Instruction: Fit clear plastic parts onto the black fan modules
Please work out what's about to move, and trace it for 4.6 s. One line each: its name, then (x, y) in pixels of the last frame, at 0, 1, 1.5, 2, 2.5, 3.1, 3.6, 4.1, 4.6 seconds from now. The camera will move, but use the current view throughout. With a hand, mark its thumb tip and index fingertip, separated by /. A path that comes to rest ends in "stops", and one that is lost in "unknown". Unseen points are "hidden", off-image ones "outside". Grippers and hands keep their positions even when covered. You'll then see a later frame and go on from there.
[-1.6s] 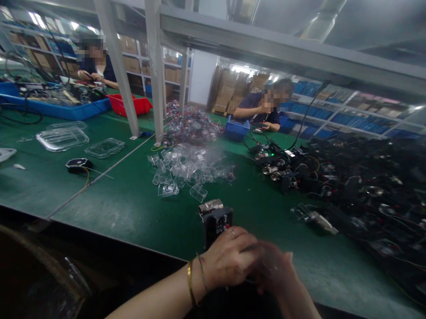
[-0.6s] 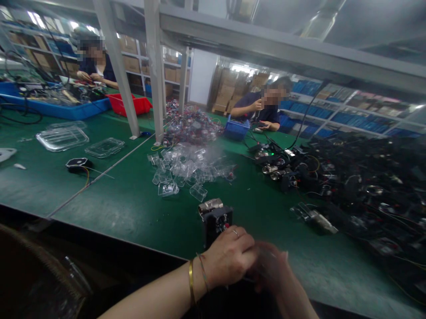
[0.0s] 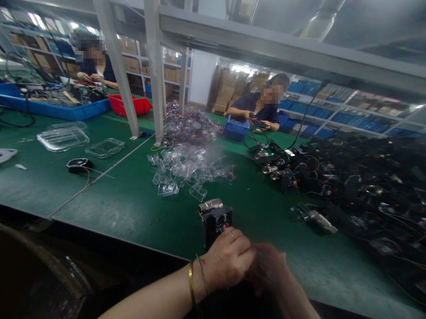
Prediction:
left hand: (253, 257)/(249, 258) (253, 257)/(253, 257) (254, 257)/(250, 260) (253, 261)/(248, 261) (251, 257)/(248, 258) (243, 256)/(244, 254) (246, 252)/(247, 252) stops

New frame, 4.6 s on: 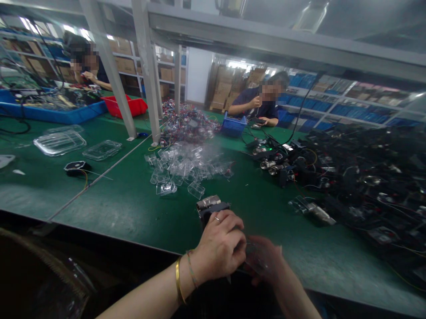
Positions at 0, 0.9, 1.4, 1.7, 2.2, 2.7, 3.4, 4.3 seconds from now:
black fan module with metal cylinder: (214, 211) (214, 211) (214, 211) (214, 211) (219, 221) stops
clear plastic cover: (256, 257) (255, 256) (258, 259) (246, 250) (229, 227) stops
left hand: (242, 243)/(242, 244) (239, 242)/(243, 244) (254, 284)/(260, 268) (247, 261)/(246, 246) (230, 233)/(223, 219) (230, 232)/(224, 222) (230, 242)/(244, 240) (222, 240)/(228, 233)
right hand: (271, 245)/(249, 242) (274, 244)/(248, 240) (271, 259)/(243, 252) (255, 264)/(240, 255) (250, 262)/(246, 270) (317, 249)/(305, 273) (235, 232)/(238, 229) (235, 232)/(236, 229)

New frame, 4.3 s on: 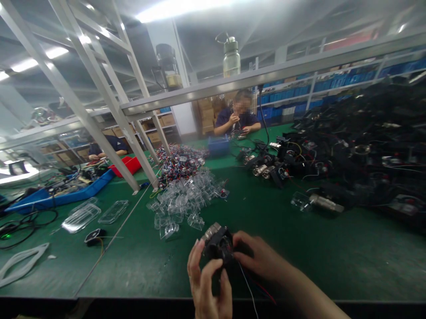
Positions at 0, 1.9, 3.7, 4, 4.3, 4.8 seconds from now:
black fan module with metal cylinder: (218, 247) outside hidden hidden hidden hidden
black fan module with metal cylinder: (328, 199) (328, 199) (328, 199) (328, 199) (327, 213) (256, 234)
right hand: (235, 255)/(235, 251) outside outside (355, 199)/(354, 190) (328, 220)/(333, 210) (249, 250)/(252, 234)

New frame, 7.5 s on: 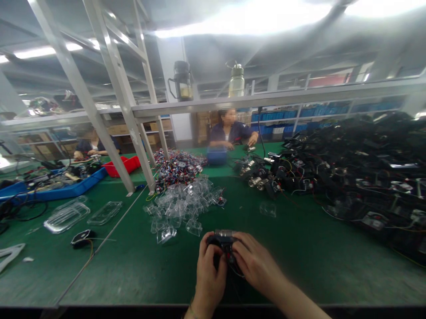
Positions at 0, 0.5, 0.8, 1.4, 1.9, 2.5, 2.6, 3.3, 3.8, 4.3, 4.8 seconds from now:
black fan module with metal cylinder: (222, 245) (219, 247) (221, 248) (222, 252) (223, 258) stops
clear plastic cover: (268, 210) (268, 210) (268, 210) (268, 210) (268, 210) (268, 210) (268, 210) (263, 214) (273, 250) (291, 273) (292, 279)
left hand: (218, 255)/(222, 256) (218, 258)/(221, 261) (218, 258)/(221, 261) (221, 263)/(219, 249) (259, 291)/(267, 277) (267, 280)/(273, 283) (268, 281)/(273, 285) (265, 279)/(268, 283) (264, 278)/(272, 280) (263, 273)/(273, 280) (261, 274)/(269, 282)
right hand: (239, 250)/(231, 252) (236, 248)/(228, 251) (238, 259)/(232, 251) (244, 273)/(239, 270) (257, 289)/(251, 295) (275, 281)/(279, 301) (278, 280)/(283, 300) (264, 209)/(262, 207) (276, 262)/(263, 236) (295, 280)/(291, 255) (296, 293)/(288, 263)

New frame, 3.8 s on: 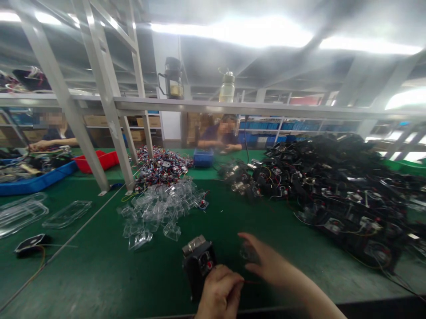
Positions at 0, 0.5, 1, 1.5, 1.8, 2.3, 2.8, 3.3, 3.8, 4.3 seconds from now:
clear plastic cover: (249, 253) (261, 277) (259, 284) (255, 282) (255, 280) (253, 283) (251, 280) (247, 281) (246, 284) (247, 286)
left hand: (237, 284)/(245, 285) (237, 278)/(246, 285) (235, 279)/(242, 287) (237, 278)/(241, 287) (237, 279)/(240, 288) (238, 280)/(241, 284) (236, 285)/(240, 285) (235, 282)/(239, 287) (236, 288)/(240, 284) (232, 293)/(240, 280)
right hand: (251, 265)/(240, 240) (266, 284)/(264, 259) (265, 297)/(261, 266) (264, 294)/(261, 265) (263, 294)/(261, 266) (256, 295)/(254, 267) (252, 291)/(253, 265) (251, 293)/(252, 265) (251, 295)/(251, 268) (248, 298)/(249, 267)

